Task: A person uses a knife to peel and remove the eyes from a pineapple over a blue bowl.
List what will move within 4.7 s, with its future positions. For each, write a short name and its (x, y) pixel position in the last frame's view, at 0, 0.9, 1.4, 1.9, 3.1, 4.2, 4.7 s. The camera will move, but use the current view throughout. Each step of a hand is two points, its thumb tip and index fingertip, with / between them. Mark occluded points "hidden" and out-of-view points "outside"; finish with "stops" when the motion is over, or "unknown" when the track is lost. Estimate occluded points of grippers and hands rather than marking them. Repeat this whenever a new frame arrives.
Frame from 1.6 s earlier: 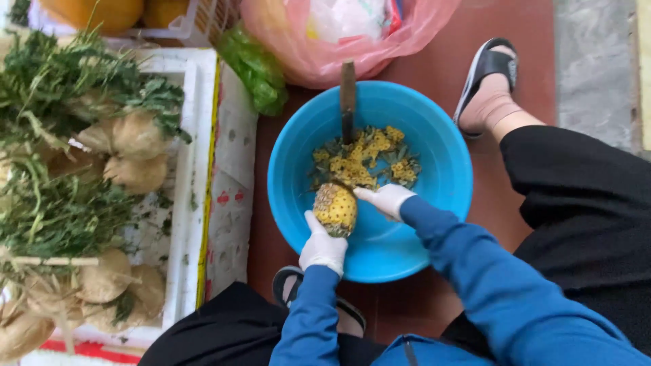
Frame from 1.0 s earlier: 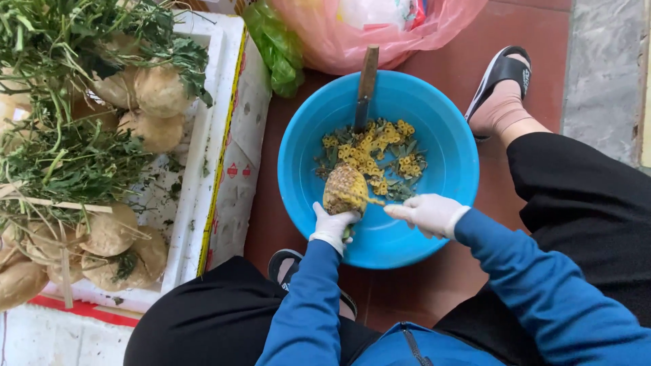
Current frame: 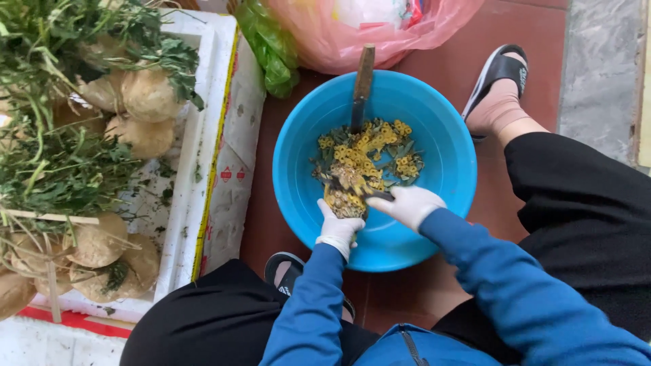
peeling knife with red handle: (370, 192) (370, 198) (369, 182) (363, 178) (374, 180) (361, 172) (369, 200)
left hand: (363, 226)/(321, 206) (354, 223)/(319, 205) (352, 226)/(319, 207) (352, 227)/(318, 206) (354, 223)/(319, 195) (347, 227)/(311, 196) (347, 228)/(315, 199)
right hand: (367, 197)/(396, 209) (371, 207)/(396, 211) (359, 188)/(390, 200) (399, 196)/(368, 184) (376, 180)/(405, 206) (364, 176)/(391, 199) (374, 208)/(399, 217)

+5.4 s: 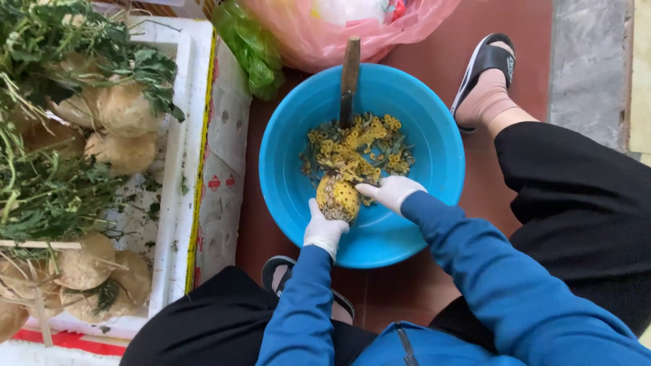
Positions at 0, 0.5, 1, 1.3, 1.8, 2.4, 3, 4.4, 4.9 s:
peeling knife with red handle: (356, 180) (352, 174) (386, 222) (387, 219) (373, 183) (359, 194) (360, 187) (360, 177) (388, 216)
right hand: (354, 183)/(382, 190) (354, 176)/(386, 199) (393, 235)/(419, 229) (392, 233)/(419, 221) (367, 182)/(400, 195) (358, 199)/(389, 206) (355, 189)/(388, 199) (381, 188)/(394, 188) (398, 229)/(425, 221)

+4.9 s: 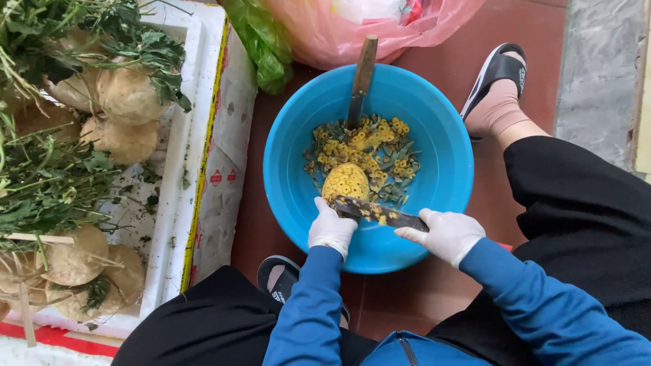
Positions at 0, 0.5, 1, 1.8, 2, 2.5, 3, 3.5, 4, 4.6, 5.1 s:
peeling knife with red handle: (389, 217) (371, 200) (373, 191) (382, 170) (384, 205) (368, 192) (374, 175) (389, 213) (382, 193) (366, 172) (388, 209)
right hand: (399, 230)/(425, 224) (371, 210)/(399, 213) (369, 198)/(396, 206) (387, 176)/(412, 204) (390, 217)/(415, 220) (365, 198)/(394, 207) (365, 179)/(397, 192) (398, 225)/(425, 219) (380, 200)/(410, 212) (359, 169)/(389, 192) (395, 213)/(423, 225)

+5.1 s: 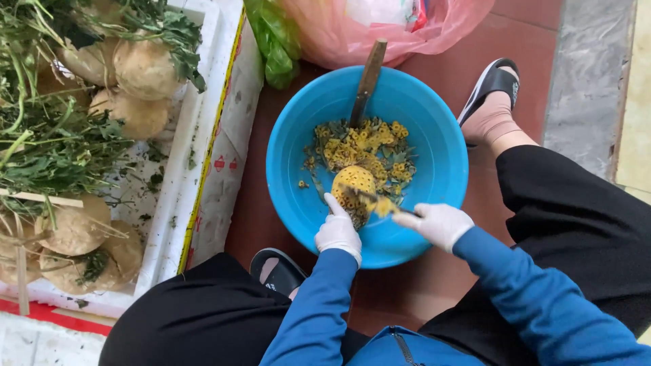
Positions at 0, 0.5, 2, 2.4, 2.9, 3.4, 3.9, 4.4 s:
peeling knife with red handle: (387, 207) (387, 213) (375, 177) (390, 189) (384, 169) (375, 172) (425, 190) (455, 182)
right hand: (394, 210)/(420, 225) (390, 223)/(418, 219) (406, 200)/(382, 181) (450, 208)/(401, 195) (387, 167)/(413, 198) (377, 169)/(404, 198) (444, 206)/(460, 200) (465, 181)/(471, 200)

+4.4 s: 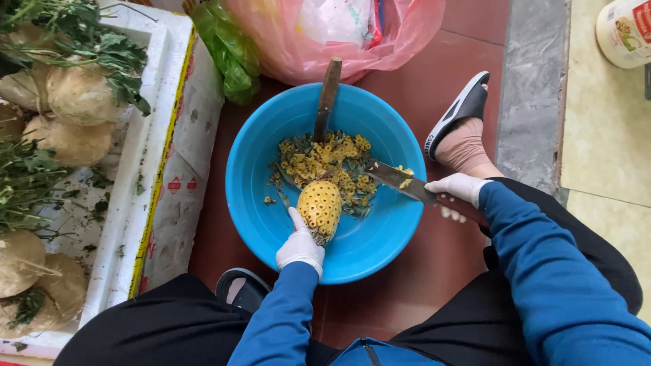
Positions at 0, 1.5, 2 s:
peeling knife with red handle: (419, 189) (483, 165) (437, 182)
left hand: (315, 247)/(288, 209) (323, 239)/(288, 204) (323, 236)/(289, 204)
right hand: (428, 188)/(435, 206) (512, 180)/(490, 163) (473, 186)/(435, 179)

